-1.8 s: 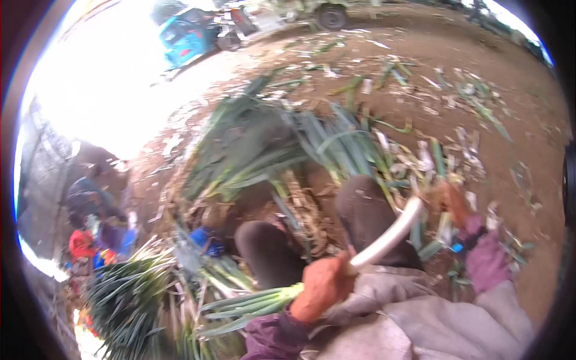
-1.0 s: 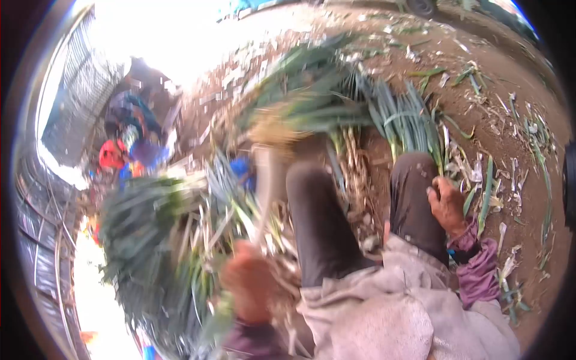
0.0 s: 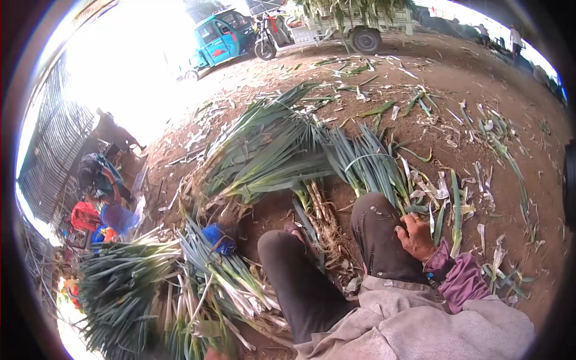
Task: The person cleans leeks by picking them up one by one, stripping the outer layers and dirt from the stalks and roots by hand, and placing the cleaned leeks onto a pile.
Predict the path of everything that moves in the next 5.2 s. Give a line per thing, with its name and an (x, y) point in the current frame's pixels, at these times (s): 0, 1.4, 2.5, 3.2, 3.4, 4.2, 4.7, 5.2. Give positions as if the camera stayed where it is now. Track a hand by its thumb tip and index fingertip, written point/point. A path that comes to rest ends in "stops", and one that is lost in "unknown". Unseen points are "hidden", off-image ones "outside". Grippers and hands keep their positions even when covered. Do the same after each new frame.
thick leek with bushy roots: hidden (400, 187) (460, 198) (418, 221) (406, 219) (352, 212) (371, 231) (379, 239)
left hand: (224, 341)/(222, 342) (300, 228)/(298, 226) (343, 235)/(342, 216) (426, 234)/(428, 212) (416, 232)/(414, 214) (371, 218)/(360, 212) (393, 234)/(386, 238) (397, 247)/(387, 228)
right hand: (402, 229)/(407, 221) (411, 227)/(421, 221) (518, 235)/(511, 240) (487, 228)/(468, 214) (454, 216)/(444, 221) (478, 226)/(475, 237) (447, 229)/(440, 224) (415, 198)/(407, 208)

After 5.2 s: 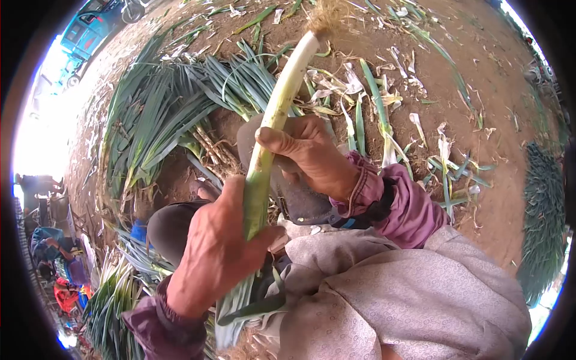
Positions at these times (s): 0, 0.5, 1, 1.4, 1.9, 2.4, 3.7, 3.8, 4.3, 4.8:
thick leek with bushy roots: (256, 193) (252, 183) (201, 202) (234, 213) (253, 208) (279, 236) (274, 236) (269, 238) (281, 221) (302, 230)
left hand: (264, 223)/(241, 194) (264, 193)/(257, 193) (203, 199)/(212, 204) (238, 218)/(242, 218) (259, 224)/(268, 220) (283, 260)/(298, 253) (285, 247)/(273, 245) (281, 247)/(269, 245) (272, 230)/(263, 223) (301, 256)/(291, 232)
right hand: (263, 135)/(259, 153) (267, 157)/(266, 173) (413, 93)/(417, 94) (261, 182)/(267, 166) (269, 173)/(274, 174) (358, 109)/(367, 112) (366, 97)/(364, 108) (394, 86)/(392, 93) (354, 102)/(335, 119) (351, 118)/(342, 129)

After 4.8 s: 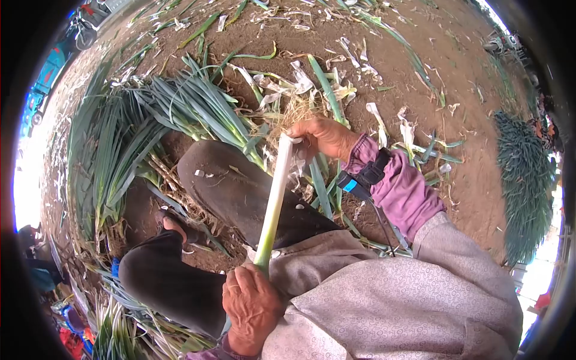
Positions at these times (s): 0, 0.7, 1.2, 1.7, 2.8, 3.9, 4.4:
thick leek with bushy roots: (262, 256) (259, 260) (266, 257) (261, 266) (211, 252) (195, 263) (173, 275)
left hand: (265, 283)/(249, 262) (265, 284)/(250, 263) (262, 280)/(247, 263) (259, 291)/(247, 278) (200, 273)/(228, 246) (196, 268)/(199, 266) (175, 284)/(185, 271)
right hand: (293, 128)/(286, 142) (284, 134)/(283, 146) (293, 133)/(287, 131) (293, 135)/(298, 141) (210, 222)/(221, 226) (214, 253)/(211, 250) (319, 94)/(334, 102)

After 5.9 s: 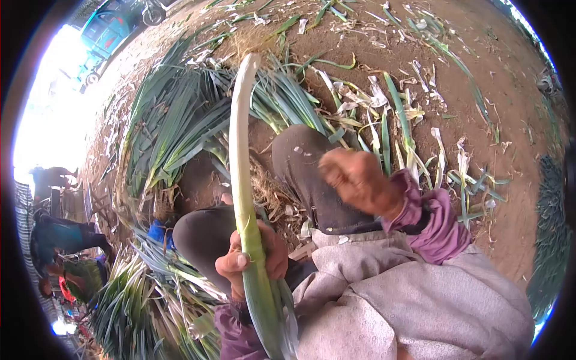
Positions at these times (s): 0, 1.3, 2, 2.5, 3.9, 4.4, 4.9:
thick leek with bushy roots: (250, 238) (302, 220) (271, 231) (266, 252) (293, 241) (303, 234) (296, 238)
left hand: (236, 262)/(268, 240) (297, 242)/(287, 232) (266, 243)/(258, 232) (261, 270)/(287, 250) (305, 255)/(306, 252) (310, 252)/(313, 249) (306, 254)/(305, 252)
right hand: (321, 170)/(327, 169) (320, 227)/(315, 219) (491, 51)/(482, 46) (312, 213)/(300, 199) (310, 231)/(299, 221) (311, 232)/(310, 225) (445, 37)/(435, 43)

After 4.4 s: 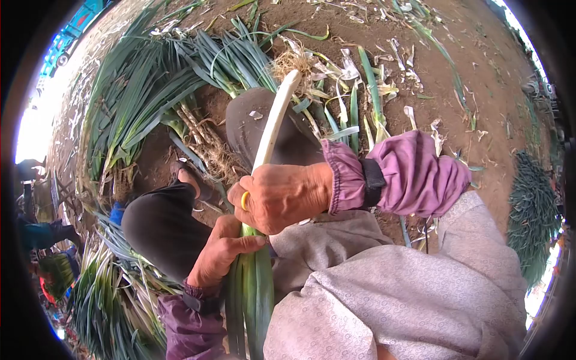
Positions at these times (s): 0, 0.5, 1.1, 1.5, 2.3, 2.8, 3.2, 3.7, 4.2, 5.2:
thick leek with bushy roots: (254, 216) (247, 220) (241, 229) (204, 252) (255, 275) (241, 307) (179, 317) outside hidden hidden
left hand: (263, 238)/(266, 234) (259, 240)/(258, 236) (250, 250)/(249, 233) (216, 266)/(213, 260) (266, 290)/(255, 283) (254, 319)/(257, 295) (202, 344)/(197, 335) outside unknown
right hand: (263, 214)/(262, 206) (439, 4)/(426, 6) (264, 193)/(262, 188) unknown

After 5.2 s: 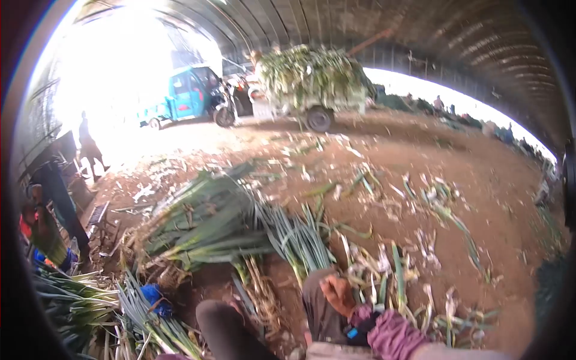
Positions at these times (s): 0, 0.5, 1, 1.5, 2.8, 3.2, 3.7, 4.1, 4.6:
leek with long blue-green leaves: (320, 259) (320, 259) (320, 259) (320, 259) (320, 259) (323, 268) (357, 303) (418, 266) (382, 201)
right hand: (322, 284)/(327, 288) (325, 280)/(326, 287) (334, 276)/(334, 286) (341, 273)/(338, 282) (332, 322)/(345, 313) (342, 320)/(342, 319) (398, 345)/(404, 336) (453, 309)/(461, 302) (439, 283)/(446, 276)

